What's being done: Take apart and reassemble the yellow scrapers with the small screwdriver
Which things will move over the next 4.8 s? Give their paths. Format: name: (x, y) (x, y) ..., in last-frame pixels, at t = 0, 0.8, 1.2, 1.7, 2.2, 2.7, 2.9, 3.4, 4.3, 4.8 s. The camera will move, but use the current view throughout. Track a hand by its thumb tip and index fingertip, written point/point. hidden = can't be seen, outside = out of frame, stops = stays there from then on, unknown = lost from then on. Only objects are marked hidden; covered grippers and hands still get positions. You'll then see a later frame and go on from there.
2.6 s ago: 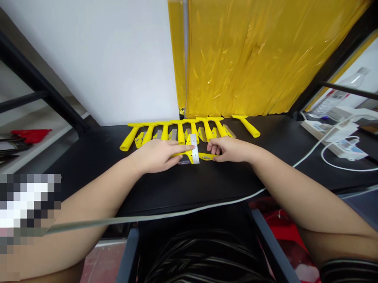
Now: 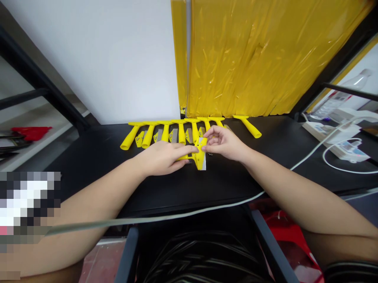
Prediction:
left hand: (187, 160)/(196, 152) (188, 161)/(195, 155) (188, 160)/(194, 156) (188, 160)/(198, 155) (184, 157)/(193, 152) (187, 160)/(195, 155) (188, 161)/(197, 156) (188, 164)/(199, 160) (183, 158)/(192, 153) (184, 157)/(193, 152)
right hand: (201, 153)/(206, 139) (199, 150)/(204, 137) (200, 154)/(201, 139) (199, 149)/(201, 139) (214, 157)/(212, 156) (203, 147)/(205, 146) (199, 150)/(203, 146) (201, 155)/(204, 144) (209, 153)/(206, 153) (204, 149)/(204, 149)

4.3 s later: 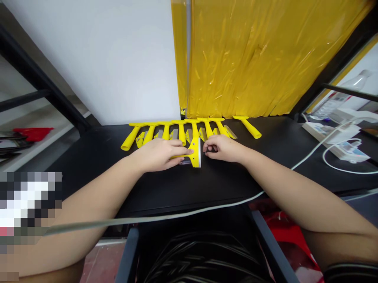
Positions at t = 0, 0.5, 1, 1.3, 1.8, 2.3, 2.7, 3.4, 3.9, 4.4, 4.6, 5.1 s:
yellow scraper with blade: (185, 155) (186, 153) (192, 142) (193, 141) (192, 140) (168, 133) (162, 142) (164, 144) (168, 149) (171, 152) (171, 154) (166, 147)
yellow scraper clamp plate: (195, 153) (196, 151) (197, 138) (199, 138) (198, 138) hidden hidden hidden hidden hidden hidden hidden
small screwdriver: (185, 163) (185, 163) (185, 163) (185, 163) (185, 163) (185, 163) (173, 166) (207, 155) (216, 138) (213, 135) (212, 136) (201, 136)
left hand: (183, 158)/(192, 153) (184, 157)/(193, 152) (188, 149)/(195, 141) (189, 149)/(197, 141) (187, 150)/(198, 143) (176, 135)/(183, 127) (171, 128)/(172, 118) (173, 130)/(173, 122) (180, 136)/(181, 129) (184, 139)/(182, 131) (185, 139)/(184, 133) (176, 133)/(174, 126)
right hand: (209, 154)/(206, 153) (204, 149)/(204, 149) (198, 149)/(201, 144) (198, 149)/(206, 135) (198, 150)/(202, 137) (197, 153)/(194, 151) (186, 165)/(180, 167) (207, 152)/(205, 155) (198, 139)/(200, 137) (196, 140)/(199, 138) (194, 142)/(201, 137) (206, 140)/(208, 138)

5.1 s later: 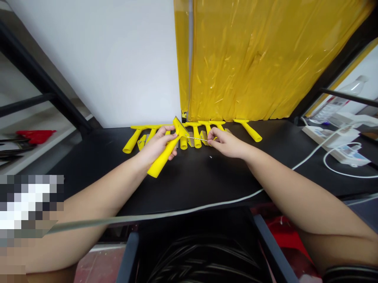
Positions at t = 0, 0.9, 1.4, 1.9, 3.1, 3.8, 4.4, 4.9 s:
right hand: (207, 143)/(210, 141) (208, 138)/(208, 139) (207, 138)/(208, 140) (208, 137)/(209, 139) (206, 138)/(209, 140) (205, 139)/(210, 138) (207, 134)/(210, 141) (208, 132)/(211, 142)

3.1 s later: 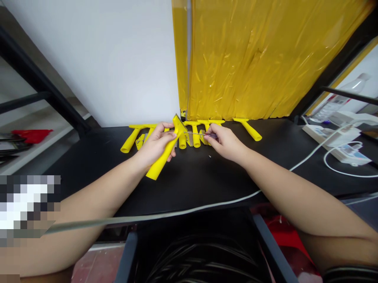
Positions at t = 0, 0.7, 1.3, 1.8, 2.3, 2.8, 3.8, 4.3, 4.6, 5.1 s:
yellow scraper with blade: (167, 151) (167, 151) (166, 150) (167, 151) (166, 150) (166, 150) (166, 151) (165, 151) (171, 158) (176, 164)
small screwdriver: (203, 135) (202, 135) (202, 134) (203, 134) (203, 134) (201, 134) (202, 140) (208, 150) (208, 137) (207, 137)
left hand: (178, 135)/(174, 129) (179, 135)/(173, 128) (178, 134)/(172, 127) (179, 134)/(173, 127) (179, 134)/(173, 127) (178, 134)/(172, 127) (179, 136)/(175, 128) (177, 136)/(177, 130) (186, 144)/(186, 139) (193, 149)/(192, 145)
right hand: (205, 137)/(208, 139) (203, 138)/(209, 137) (206, 133)/(209, 140) (207, 131)/(210, 141) (206, 131)/(209, 142) (204, 133)/(209, 143) (207, 146)/(205, 149) (210, 158)/(208, 158) (200, 141)/(201, 140) (195, 143)/(200, 141)

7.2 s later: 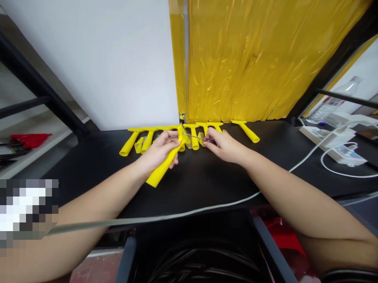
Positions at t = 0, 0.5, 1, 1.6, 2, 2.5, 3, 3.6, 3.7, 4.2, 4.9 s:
yellow scraper with blade: (168, 160) (167, 159) (167, 159) (167, 158) (166, 157) (166, 157) (166, 154) (164, 152) (164, 151) (160, 146) (177, 152)
small screwdriver: (203, 139) (200, 138) (200, 135) (198, 137) (199, 137) (198, 136) (198, 137) (198, 138) (198, 139) (192, 163) (193, 165)
left hand: (182, 142)/(178, 136) (180, 141)/(177, 135) (179, 141)/(177, 133) (179, 141)/(177, 132) (179, 142)/(177, 132) (177, 141)/(177, 128) (176, 141)/(175, 124) (174, 140)/(177, 125) (173, 141)/(177, 125) (169, 132)/(166, 122) (183, 136)/(176, 135)
right hand: (205, 144)/(209, 143) (202, 138)/(203, 145) (202, 135)/(204, 141) (201, 136)/(204, 144) (201, 136)/(204, 143) (200, 136)/(203, 142) (198, 132)/(206, 145) (199, 135)/(211, 149) (199, 136)/(212, 149) (194, 162)/(196, 166) (185, 163)/(186, 152)

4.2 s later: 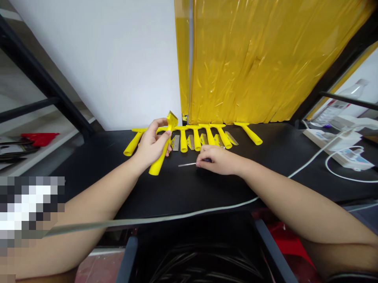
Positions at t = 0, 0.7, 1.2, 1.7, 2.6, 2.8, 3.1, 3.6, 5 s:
yellow scraper with blade: (164, 146) (181, 152) (212, 144) (237, 136) (238, 136) (238, 136) (238, 136) hidden (236, 129)
yellow scraper handle: (224, 137) (224, 137) (224, 137) (224, 137) (224, 137) (224, 137) (224, 137) (223, 137) (184, 149)
left hand: (172, 133)/(170, 123) (186, 137)/(179, 136) (193, 150)/(188, 142) (190, 156)/(188, 153) (190, 158)/(189, 158) (190, 159)/(189, 158) (190, 159)/(189, 158) (189, 159)/(189, 158) (185, 139)/(184, 144)
right hand: (197, 163)/(198, 167) (188, 163)/(189, 153) (208, 146)/(206, 140) (232, 133)/(233, 130) (232, 134)/(235, 128) (233, 135)/(237, 130) (234, 132)/(238, 129) (220, 138)/(223, 132) (225, 137)/(220, 130)

